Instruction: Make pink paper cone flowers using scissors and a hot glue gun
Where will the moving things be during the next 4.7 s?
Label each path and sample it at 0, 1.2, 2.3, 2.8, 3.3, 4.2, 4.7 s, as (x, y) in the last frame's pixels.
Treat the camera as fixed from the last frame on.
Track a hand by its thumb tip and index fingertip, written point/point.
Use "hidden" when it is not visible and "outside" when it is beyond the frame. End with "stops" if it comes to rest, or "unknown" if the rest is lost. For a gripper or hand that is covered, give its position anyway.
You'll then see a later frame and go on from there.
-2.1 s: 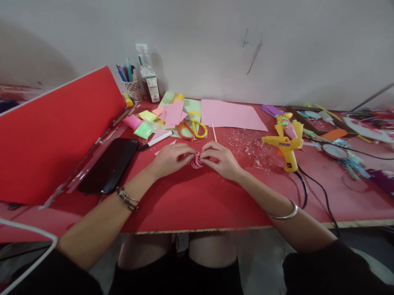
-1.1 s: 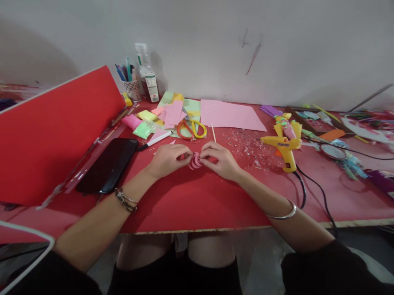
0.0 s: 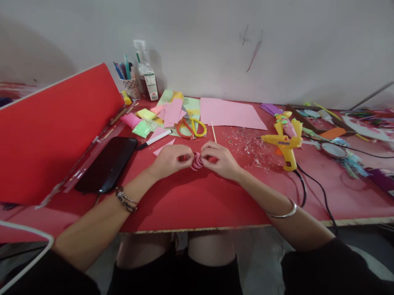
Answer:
left hand: (194, 157)/(189, 163) (193, 159)/(187, 165) (193, 159)/(189, 163) (195, 158)/(190, 162) (194, 159)/(191, 162) (197, 156)/(194, 157) (197, 157)/(193, 159)

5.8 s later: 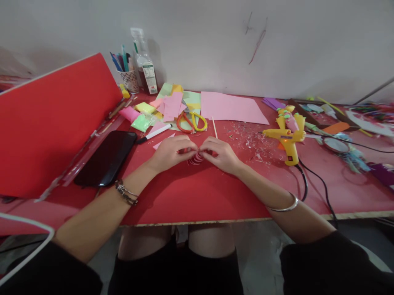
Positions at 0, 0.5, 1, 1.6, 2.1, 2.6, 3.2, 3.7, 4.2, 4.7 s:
pink paper spiral flower: (196, 157) (194, 157) (194, 153) (195, 149) (193, 150) (193, 153) (195, 156) (197, 154) (199, 148) (199, 146)
pink paper cone: (163, 142) (163, 142) (163, 142) (163, 142) (163, 142) (163, 142) (163, 142) (163, 142) (167, 140) (171, 138)
left hand: (198, 153)/(194, 154) (196, 149)/(197, 151) (190, 140)/(186, 144) (188, 137)/(186, 136) (194, 161)/(199, 133) (195, 161)/(194, 152) (188, 168)/(202, 148) (193, 162)/(195, 147) (178, 141)/(173, 136) (173, 141)/(171, 142)
right hand: (201, 152)/(199, 155) (201, 152)/(200, 155) (202, 151)/(201, 154) (202, 150)/(200, 152) (202, 151)/(199, 154) (202, 150)/(199, 152) (194, 166)/(192, 145) (195, 164)/(192, 144) (197, 152)/(198, 147) (201, 150)/(199, 141)

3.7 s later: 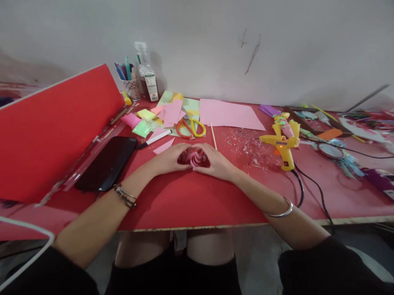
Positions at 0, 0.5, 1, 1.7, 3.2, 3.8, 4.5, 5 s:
pink paper spiral flower: (196, 159) (198, 153) (197, 151) (192, 148) stops
pink paper cone: (164, 147) (168, 145) (172, 144) (180, 147) (175, 141) (167, 134) stops
yellow hot glue gun: (283, 146) (283, 146) (283, 146) (283, 146) (283, 146) (281, 145) (247, 107) (209, 134)
left hand: (191, 167)/(194, 152) (177, 147)/(173, 141) (173, 147)/(170, 147) (187, 150)/(189, 147) (190, 145)/(187, 150) (181, 135)/(175, 140) (173, 132)/(173, 128) (169, 132)/(171, 126)
right hand: (194, 169)/(191, 149) (196, 157)/(197, 152) (200, 155)/(198, 147) (198, 153)/(194, 135) (229, 157)/(226, 161) (274, 154)/(278, 152) (229, 124)/(235, 128) (200, 147)/(204, 140)

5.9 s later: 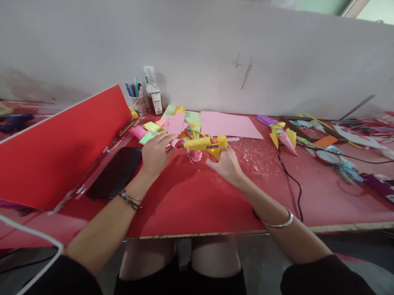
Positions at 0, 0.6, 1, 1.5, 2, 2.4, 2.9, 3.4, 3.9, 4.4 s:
left hand: (178, 143)/(179, 138) (178, 143)/(179, 138) (177, 143)/(179, 138) (178, 146)/(179, 140) (182, 146)/(180, 141) (180, 146)/(178, 141) (179, 144)/(179, 140) (177, 144)/(175, 139) (177, 143)/(175, 141) (179, 146)/(175, 145)

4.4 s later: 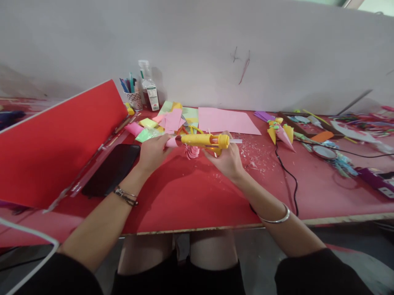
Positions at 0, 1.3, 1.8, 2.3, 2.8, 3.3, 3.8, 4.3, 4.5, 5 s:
left hand: (176, 142)/(172, 142) (173, 141)/(168, 145) (172, 141)/(169, 145) (173, 142)/(170, 145) (173, 143)/(171, 144) (173, 143)/(171, 146) (172, 145)/(171, 148) (170, 144)/(168, 149) (171, 144)/(167, 150) (173, 144)/(166, 152)
right hand: (205, 148)/(209, 144) (210, 152)/(208, 146) (211, 152)/(206, 142) (211, 151)/(205, 142) (210, 148)/(208, 139) (206, 149)/(205, 141) (208, 153)/(204, 147) (210, 154)/(205, 149) (211, 153)/(206, 145) (204, 151)/(207, 142)

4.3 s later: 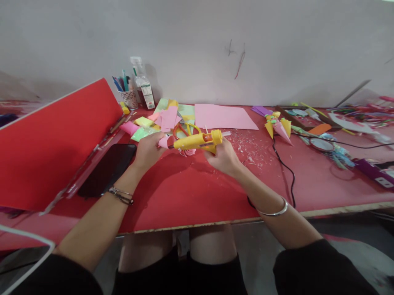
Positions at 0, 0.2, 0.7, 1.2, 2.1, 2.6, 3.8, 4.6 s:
yellow hot glue gun: (201, 141) (202, 141) (203, 139) (202, 140) (202, 141) (200, 144) (204, 139) (239, 123)
left hand: (166, 142)/(163, 147) (166, 142)/(163, 148) (169, 142)/(162, 150) (169, 144)/(162, 151) (169, 149)/(161, 153) (170, 150)/(163, 154) (165, 143)/(160, 149) (165, 143)/(165, 146)
right hand: (206, 151)/(201, 145) (208, 149)/(202, 141) (201, 147)/(203, 139) (205, 150)/(203, 141) (205, 148)/(207, 145) (205, 151)/(206, 146) (209, 148)/(206, 139) (235, 133)/(240, 132)

